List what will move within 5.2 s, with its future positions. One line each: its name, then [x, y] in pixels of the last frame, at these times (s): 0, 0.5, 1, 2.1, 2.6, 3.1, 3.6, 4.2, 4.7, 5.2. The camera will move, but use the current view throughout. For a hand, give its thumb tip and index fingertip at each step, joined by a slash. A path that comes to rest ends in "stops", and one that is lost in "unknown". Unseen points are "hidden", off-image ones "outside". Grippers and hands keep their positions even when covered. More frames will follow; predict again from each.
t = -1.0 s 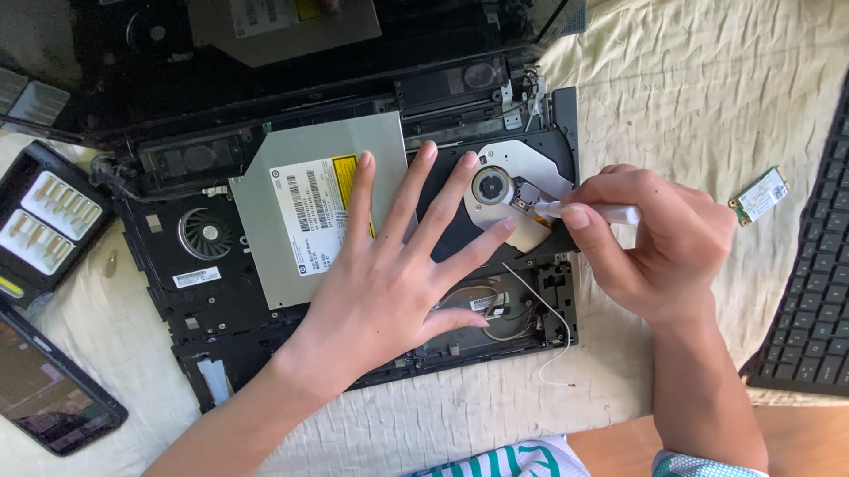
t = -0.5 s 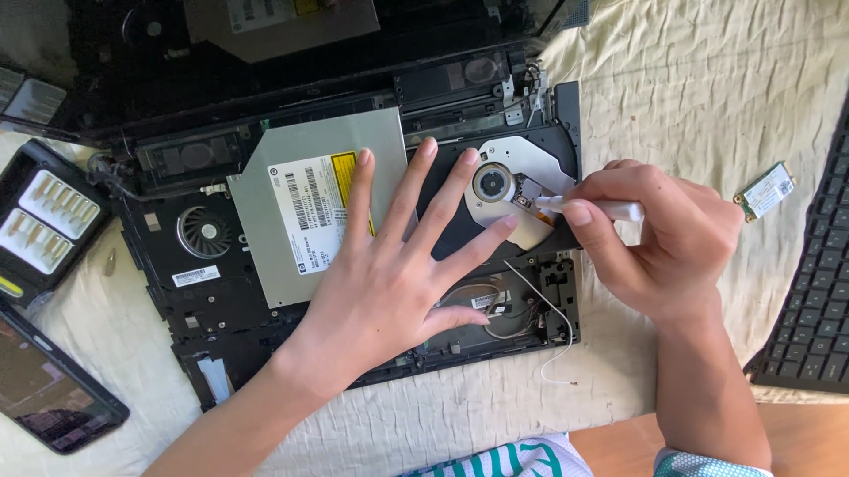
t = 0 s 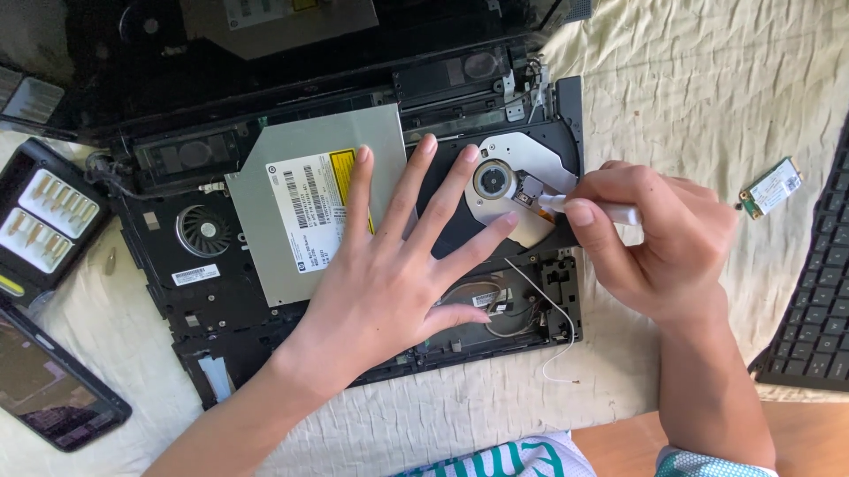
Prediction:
right hand: [581, 197]/[588, 195] [571, 201]/[582, 203] [580, 202]/[592, 202] [577, 200]/[586, 200] [584, 193]/[590, 191] [569, 200]/[591, 183] [580, 195]/[610, 188] [574, 194]/[603, 189] [585, 189]/[611, 189] [591, 183]/[619, 183]

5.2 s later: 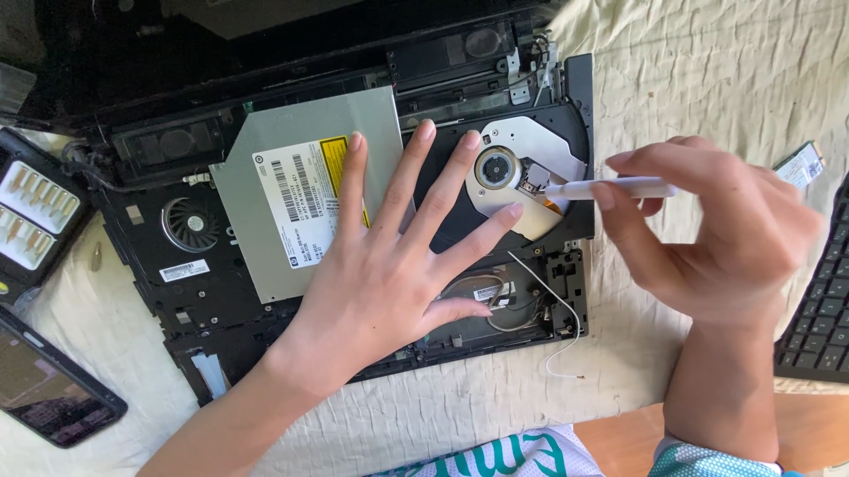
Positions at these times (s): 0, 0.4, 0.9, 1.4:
white precision screwdriver: [612, 189] [619, 187] [713, 161] hidden
left hand: [488, 317]/[527, 201] [491, 318]/[527, 202] [506, 352]/[519, 201] [370, 338]/[283, 117]
right hand: [603, 168]/[634, 168] [650, 166]/[693, 160] [826, 120]/[789, 134] [663, 136]/[637, 164]

